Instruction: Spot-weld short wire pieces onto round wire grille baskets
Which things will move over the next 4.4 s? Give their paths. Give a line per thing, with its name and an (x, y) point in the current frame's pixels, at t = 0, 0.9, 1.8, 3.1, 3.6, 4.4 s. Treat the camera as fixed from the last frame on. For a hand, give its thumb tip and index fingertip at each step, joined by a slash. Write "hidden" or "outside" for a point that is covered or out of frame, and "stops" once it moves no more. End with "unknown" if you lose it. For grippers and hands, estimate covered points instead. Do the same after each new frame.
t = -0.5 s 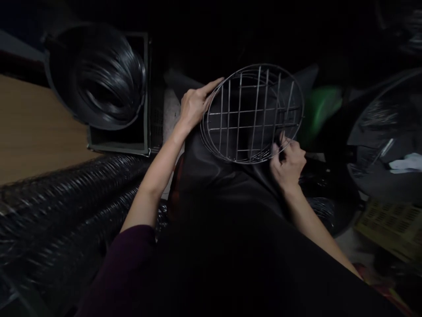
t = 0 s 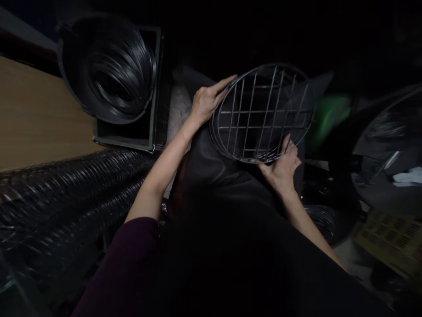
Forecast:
round wire grille basket: (262, 114) (260, 118) (264, 116) (279, 100) (271, 107) (263, 104)
short wire pieces: hidden hidden hidden (376, 126) outside (303, 138)
left hand: (229, 95)/(234, 83) (233, 94)/(238, 81) (232, 92)/(236, 82) (251, 120)/(286, 67) (248, 126)/(263, 72) (239, 122)/(258, 82)
right hand: (252, 162)/(285, 137) (294, 135)/(298, 119) (253, 160)/(291, 136) (378, 127)/(386, 124) (412, 104)/outside (318, 133)/(313, 137)

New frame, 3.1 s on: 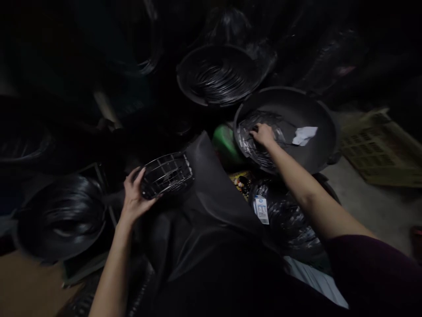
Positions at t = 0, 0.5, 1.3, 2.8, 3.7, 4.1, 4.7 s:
round wire grille basket: (167, 174) (166, 180) (164, 179) (127, 157) (119, 154) (113, 148) (113, 145)
short wire pieces: (253, 132) (243, 130) (203, 179) (124, 165) (117, 156) (113, 141) (153, 144)
left hand: (164, 192)/(148, 167) (163, 198)/(144, 170) (160, 196)/(149, 173) (130, 177)/(106, 153) (117, 168)/(85, 140) (114, 158)/(71, 126) (107, 165)/(66, 142)
right hand: (252, 133)/(256, 128) (231, 133)/(242, 123) (205, 174)/(209, 175) (133, 167)/(124, 165) (125, 156)/(117, 153) (116, 145)/(115, 139) (146, 140)/(157, 147)

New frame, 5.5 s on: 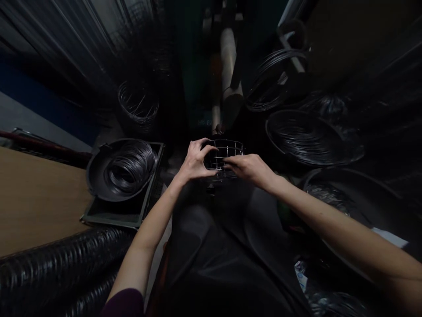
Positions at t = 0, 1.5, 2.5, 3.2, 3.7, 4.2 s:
round wire grille basket: (223, 159) (219, 145) (213, 129) (210, 131) (214, 146) (227, 176)
short wire pieces: (223, 160) (229, 140) hidden hidden hidden hidden
short wire pieces: hidden hidden hidden (320, 201) (323, 204) (327, 207)
left hand: (217, 171)/(216, 150) (216, 147)/(212, 127) (200, 155)/(187, 125) (195, 153)/(185, 124) (201, 161)/(184, 136) (217, 185)/(215, 161)
right hand: (226, 165)/(222, 161) (230, 141)/(231, 141) (309, 189)/(314, 190) (324, 203)/(328, 200) (331, 190)/(327, 203) (320, 199)/(335, 204)

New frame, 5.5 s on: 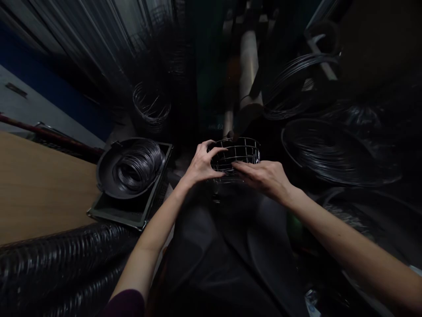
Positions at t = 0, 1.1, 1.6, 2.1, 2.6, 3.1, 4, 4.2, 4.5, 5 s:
round wire grille basket: (235, 159) (232, 158) (230, 150) (224, 154) (218, 158) (231, 165) (235, 159) (235, 158) (233, 157) (228, 153)
short wire pieces: (232, 164) (240, 158) (242, 144) (278, 195) (263, 190) (229, 167) (234, 160) (233, 158) (231, 156) (237, 148)
left hand: (223, 174)/(225, 150) (225, 165)/(224, 141) (225, 151)/(224, 129) unknown
right hand: (239, 170)/(231, 164) (243, 160)/(239, 156) (242, 146)/(243, 143) (282, 192)/(272, 199) (259, 199)/(254, 188) (235, 180)/(228, 166) (243, 169)/(233, 162) (242, 166)/(232, 159) (241, 163)/(232, 157) (240, 151)/(238, 150)

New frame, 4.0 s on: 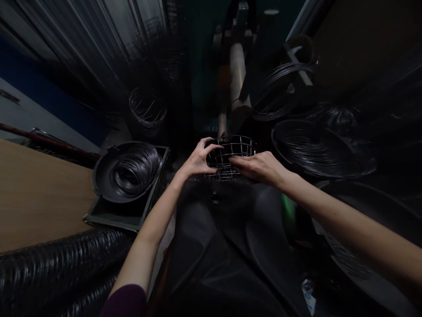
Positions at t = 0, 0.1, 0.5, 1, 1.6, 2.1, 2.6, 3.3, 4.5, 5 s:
round wire grille basket: (230, 158) (230, 156) (228, 155) (223, 152) (222, 145) (223, 144) (214, 139) (238, 181) (233, 160) (232, 164)
short wire pieces: (229, 158) (228, 157) (227, 154) (232, 147) (232, 139) hidden hidden hidden hidden hidden
short wire pieces: hidden hidden hidden hidden hidden hidden (313, 220) hidden (227, 164) (227, 168)
left hand: (216, 170)/(222, 149) (215, 168)/(221, 147) (214, 165)/(220, 144) (213, 155)/(216, 134) (211, 146)/(214, 125) (205, 149)/(195, 120) (203, 155)/(191, 128) (224, 191)/(224, 165) (223, 174)/(222, 152) (224, 174)/(222, 153)
right hand: (238, 166)/(228, 160) (237, 164)/(228, 158) (236, 160)/(228, 155) (234, 150)/(233, 149) (234, 139)/(237, 136) (300, 161)/(299, 161) (310, 214)/(315, 218) unknown

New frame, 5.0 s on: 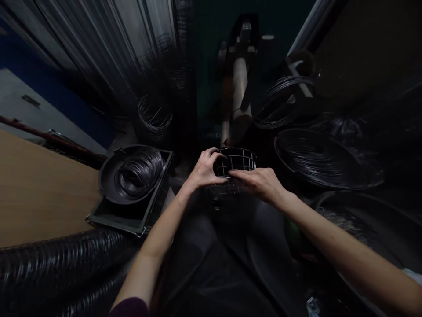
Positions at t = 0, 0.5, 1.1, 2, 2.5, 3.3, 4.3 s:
round wire grille basket: (234, 169) (229, 162) (227, 158) (223, 151) (220, 171) (231, 169) (227, 160)
short wire pieces: (229, 173) (229, 161) (235, 155) (264, 217) (221, 179) (229, 170) (229, 154)
left hand: (225, 179)/(225, 158) (224, 169)/(224, 148) (224, 158)/(219, 139) (211, 163)/(196, 140) (212, 180)/(213, 162) (223, 177)/(224, 158) (223, 160)/(219, 141)
right hand: (236, 177)/(227, 171) (235, 165)/(229, 161) (238, 155)/(238, 153) (269, 216)/(265, 218) (222, 179)/(225, 180) (238, 175)/(229, 170) (236, 159)/(230, 154)

